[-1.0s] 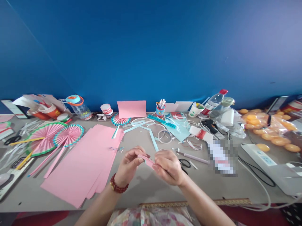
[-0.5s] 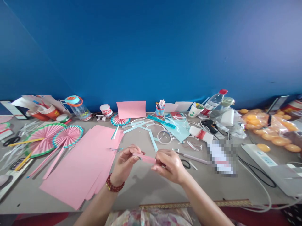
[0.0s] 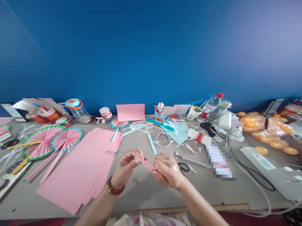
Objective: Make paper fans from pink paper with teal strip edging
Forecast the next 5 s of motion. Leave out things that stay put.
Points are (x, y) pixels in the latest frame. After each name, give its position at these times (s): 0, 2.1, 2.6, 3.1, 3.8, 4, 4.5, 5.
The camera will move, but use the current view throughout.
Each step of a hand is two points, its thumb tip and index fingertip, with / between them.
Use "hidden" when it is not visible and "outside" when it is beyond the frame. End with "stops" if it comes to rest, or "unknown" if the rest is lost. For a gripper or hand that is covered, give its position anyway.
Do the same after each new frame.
small pleated pink fan segment with teal edge: (146, 163) (129, 139) stops
small pink paper sheet: (130, 112) (132, 114) (132, 114) (132, 115) (126, 158) (125, 200) (136, 178) (149, 180)
left hand: (140, 159)/(142, 159) (128, 114)/(130, 105) unknown

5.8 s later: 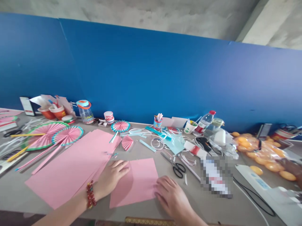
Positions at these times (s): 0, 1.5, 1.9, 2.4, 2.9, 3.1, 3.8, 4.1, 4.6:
small pink paper sheet: (135, 181) (141, 166) stops
folded teal paper strip: (158, 133) (156, 129) (172, 117) (154, 177) (149, 185) (145, 186) (138, 184) stops
left hand: (120, 172)/(131, 170) (120, 179)/(133, 165) (127, 178)/(133, 165) (135, 182)/(139, 174) (131, 186)/(133, 188) (128, 184)/(131, 182) (146, 219)/(151, 195) (147, 212)/(153, 193) (147, 195)/(150, 191)
right hand: (158, 190)/(155, 188) (156, 130)/(156, 129) (173, 121)/(172, 120) (157, 176)/(155, 175) (170, 181)/(170, 185) (166, 190)/(166, 193) (170, 175)/(168, 177) (168, 139)/(166, 141) (158, 122)/(154, 119)

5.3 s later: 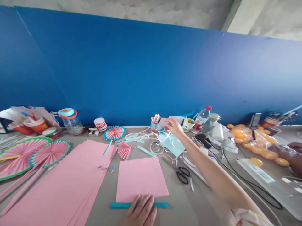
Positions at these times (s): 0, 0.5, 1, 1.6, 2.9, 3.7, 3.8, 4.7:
folded teal paper strip: (140, 205) (140, 205) (140, 205) (140, 205) (140, 205) (141, 213) stops
pale pink utility knife: (196, 173) (196, 173) (194, 169) (207, 182) (181, 212) (182, 205) (184, 198) (186, 193)
left hand: (151, 218)/(156, 207) outside/(157, 209) outside/(160, 209) outside/(160, 208) outside/(159, 211) (142, 216)/(150, 209) (142, 214)/(149, 202) (122, 155)/(131, 156)
right hand: (169, 124)/(164, 122) (158, 132)/(154, 130) (195, 173)/(193, 171) (204, 180)/(203, 181) (189, 218)/(178, 207) (184, 207)/(177, 198) (186, 200)/(179, 191) (185, 193)/(182, 185)

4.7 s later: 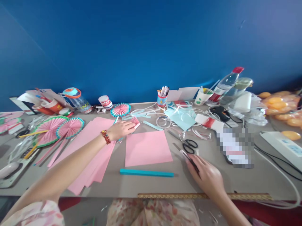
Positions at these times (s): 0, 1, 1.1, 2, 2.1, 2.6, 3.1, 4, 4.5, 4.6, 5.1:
folded teal paper strip: (147, 173) (147, 173) (147, 173) (147, 173) (147, 173) (147, 173) (147, 173) (147, 173) (150, 165) (150, 151) (144, 138)
left hand: (128, 129)/(137, 130) (123, 120)/(125, 119) (123, 119)/(125, 117) (124, 120)/(124, 118) (123, 120)/(123, 118) (125, 117)/(124, 115) (129, 119)/(130, 118) (147, 152)/(149, 145) (149, 166)/(151, 164) (147, 152)/(150, 151) (142, 139)/(143, 139)

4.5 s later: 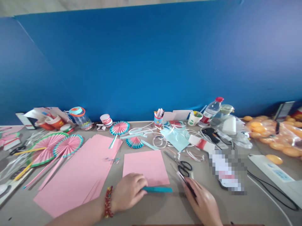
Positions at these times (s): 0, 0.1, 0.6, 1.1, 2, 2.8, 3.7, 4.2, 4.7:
folded teal paper strip: (146, 189) (147, 174) (141, 159) (140, 162) (139, 164) (143, 196) (142, 195) (145, 195) (145, 191)
left hand: (145, 191)/(147, 188) (144, 175)/(147, 174) (139, 161)/(140, 161) (137, 163)/(136, 163) (134, 165)/(136, 169) (143, 196)/(144, 198) (142, 196)/(148, 197) (143, 194)/(150, 193) (145, 193)/(151, 191)

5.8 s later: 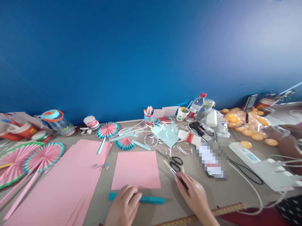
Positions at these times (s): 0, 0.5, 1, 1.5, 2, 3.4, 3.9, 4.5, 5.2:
folded teal paper strip: (137, 198) (135, 199) (135, 199) (135, 199) (135, 199) (131, 195) stops
pale pink utility knife: (179, 178) (178, 181) (174, 204) (175, 209) (174, 208) (159, 201) (158, 200) (156, 200) (151, 201)
left hand: (136, 199)/(143, 194) outside/(154, 201) outside/(153, 197) outside/(152, 196) outside/(151, 194) outside/(140, 193) outside/(140, 192) outside/(140, 192) outside/(133, 191)
right hand: (179, 178)/(175, 174) (177, 183)/(173, 175) (180, 210)/(172, 199) (181, 215)/(173, 203) (177, 212)/(171, 201) (163, 204)/(157, 198) (161, 203)/(155, 195) (159, 204)/(153, 197) (155, 202)/(149, 198)

